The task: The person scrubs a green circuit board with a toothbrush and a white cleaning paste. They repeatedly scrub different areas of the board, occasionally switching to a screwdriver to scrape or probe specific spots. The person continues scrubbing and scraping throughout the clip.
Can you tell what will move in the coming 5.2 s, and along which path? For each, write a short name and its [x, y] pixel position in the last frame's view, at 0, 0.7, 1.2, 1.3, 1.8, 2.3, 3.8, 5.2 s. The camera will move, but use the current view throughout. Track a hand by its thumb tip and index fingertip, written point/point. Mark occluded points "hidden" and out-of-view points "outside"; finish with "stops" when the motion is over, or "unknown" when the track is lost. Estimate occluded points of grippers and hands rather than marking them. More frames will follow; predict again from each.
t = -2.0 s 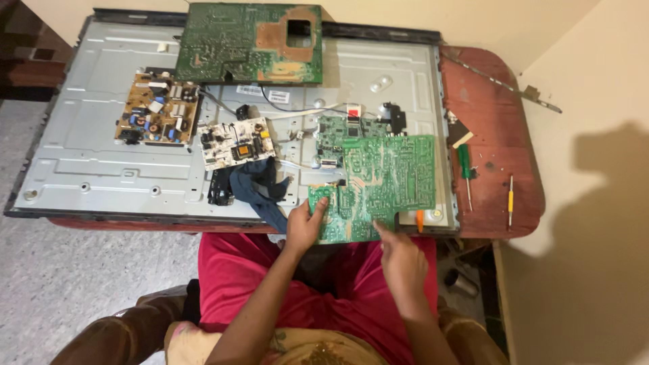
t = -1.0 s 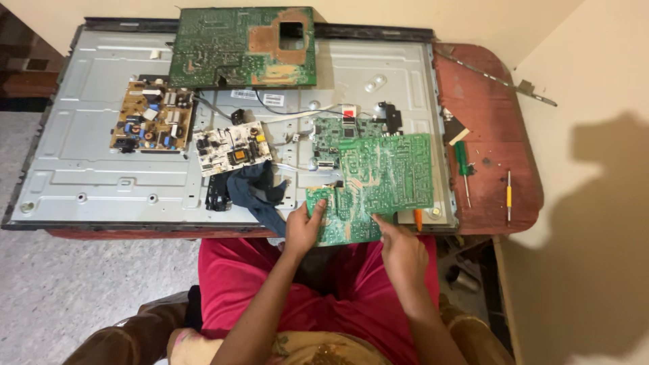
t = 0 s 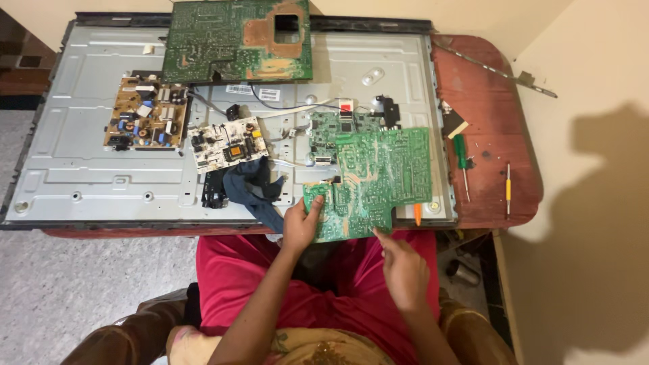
light green notched circuit board: [368, 185] [356, 179] [381, 199] [371, 193] [365, 187] stops
small metal scraping tool: [379, 235] [377, 238] [384, 253] [378, 239] [375, 226] [375, 238] [372, 225] [419, 237]
left hand: [320, 198]/[316, 202] [309, 202]/[308, 214] [330, 212]/[328, 219] [322, 208]/[318, 218] [317, 202]/[314, 209] stops
right hand: [387, 247]/[375, 229] [385, 253]/[374, 234] [392, 259]/[385, 246] [387, 247]/[380, 234] [385, 234]/[374, 219] [385, 247]/[375, 231] [381, 234]/[373, 221] [412, 239]/[412, 229]

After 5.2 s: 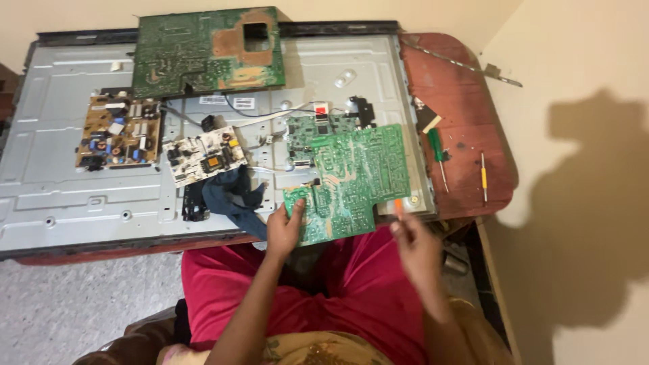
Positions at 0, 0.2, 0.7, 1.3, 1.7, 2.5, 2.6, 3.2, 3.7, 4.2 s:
orange toothbrush: [399, 206] [399, 206] [400, 207] [424, 213] [349, 247] [364, 241] [398, 224] [399, 232] [365, 249] [367, 209]
small metal scraping tool: [402, 227] [474, 185] [418, 204] [446, 234] [445, 242] [442, 258] [442, 260] [441, 265] hidden hidden
right hand: [395, 230]/[395, 220] [465, 186]/[471, 179] [400, 203]/[410, 205] [438, 244]/[442, 227] [381, 262]/[375, 256] [394, 261]/[386, 259] [418, 252]/[411, 248] [425, 260]/[415, 261] [395, 270]/[389, 269] [393, 230]/[392, 236]

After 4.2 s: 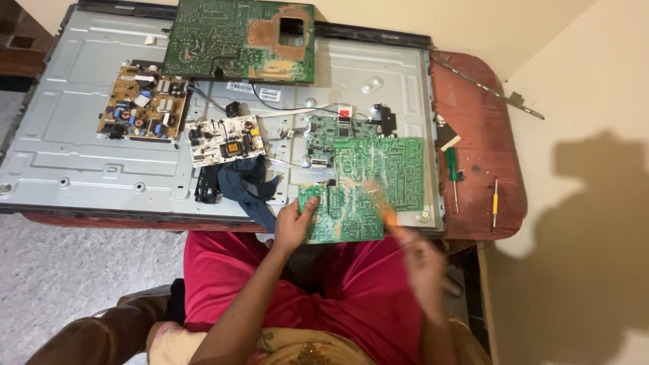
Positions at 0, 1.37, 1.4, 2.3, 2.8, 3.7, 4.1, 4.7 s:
orange toothbrush: [387, 214] [380, 212] [364, 224] [371, 216] [351, 262] [345, 279] [436, 197] [413, 213]
small metal scraping tool: hidden hidden hidden hidden hidden [392, 285] [406, 256] [424, 216]
left hand: [313, 200]/[310, 208] [304, 198]/[307, 208] [304, 198]/[307, 208] [300, 197]/[303, 214] [303, 196]/[304, 207] stops
right hand: [404, 239]/[401, 245] [401, 241]/[394, 234] [389, 250]/[380, 242] [390, 240]/[382, 242] [382, 280]/[374, 272] [386, 277]/[378, 279] [445, 217]/[446, 209] [417, 216]/[417, 200]

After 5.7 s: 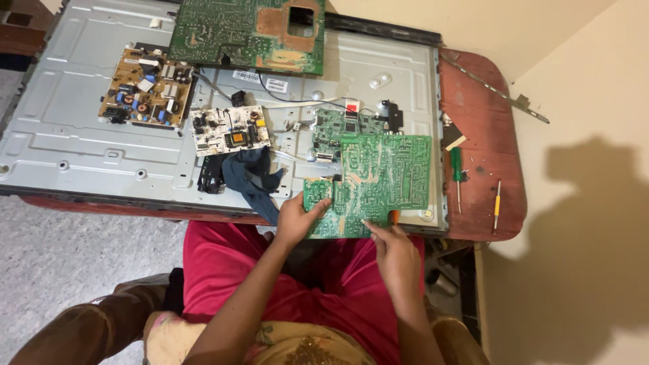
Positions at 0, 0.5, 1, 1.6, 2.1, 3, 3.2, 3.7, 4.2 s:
small metal scraping tool: [370, 227] [378, 226] [376, 233] [378, 234] [377, 227] [384, 223] [376, 226] stops
right hand: [375, 233]/[367, 219] [386, 237]/[376, 223] [384, 241]/[373, 229] [384, 239]/[374, 225] [383, 236]/[376, 223] [383, 230]/[381, 209] [384, 236]/[374, 226] [383, 236]/[373, 221] [382, 236]/[375, 220]

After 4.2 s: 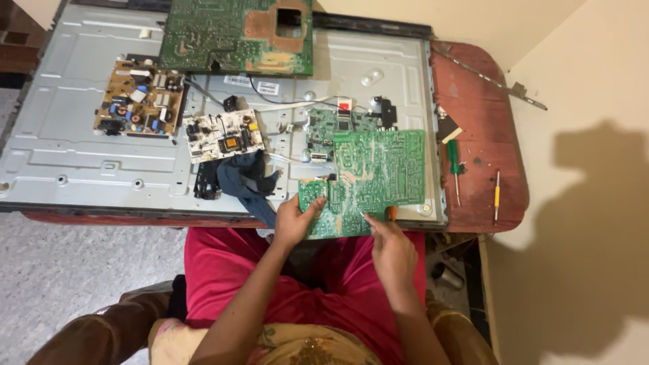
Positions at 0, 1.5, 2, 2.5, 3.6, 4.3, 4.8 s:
small metal scraping tool: [369, 221] [371, 232] [374, 236] [372, 228] [362, 217] [363, 212] [362, 206]
right hand: [376, 232]/[369, 217] [379, 241]/[370, 224] [378, 242]/[370, 224] [379, 241]/[370, 224] [368, 226]/[357, 213] [372, 224]/[362, 211] [372, 212]/[361, 202]

